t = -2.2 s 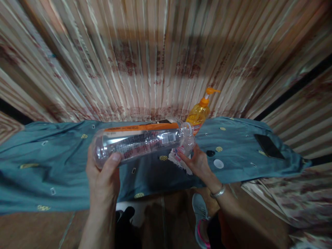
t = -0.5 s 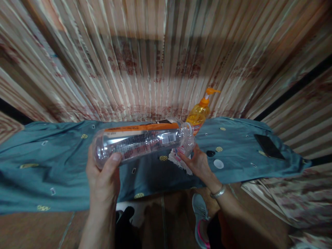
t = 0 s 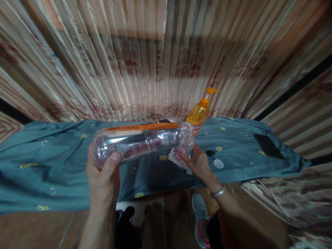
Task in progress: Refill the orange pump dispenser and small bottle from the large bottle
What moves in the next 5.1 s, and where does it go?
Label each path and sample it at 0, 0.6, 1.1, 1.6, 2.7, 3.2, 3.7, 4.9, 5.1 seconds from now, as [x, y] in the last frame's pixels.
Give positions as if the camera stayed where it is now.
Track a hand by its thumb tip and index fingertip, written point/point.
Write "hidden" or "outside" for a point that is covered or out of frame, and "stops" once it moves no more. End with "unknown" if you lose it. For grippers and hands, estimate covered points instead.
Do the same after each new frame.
left hand: [123, 151]/[113, 132] [122, 151]/[111, 135] [120, 150]/[109, 136] [120, 150]/[107, 136] unknown

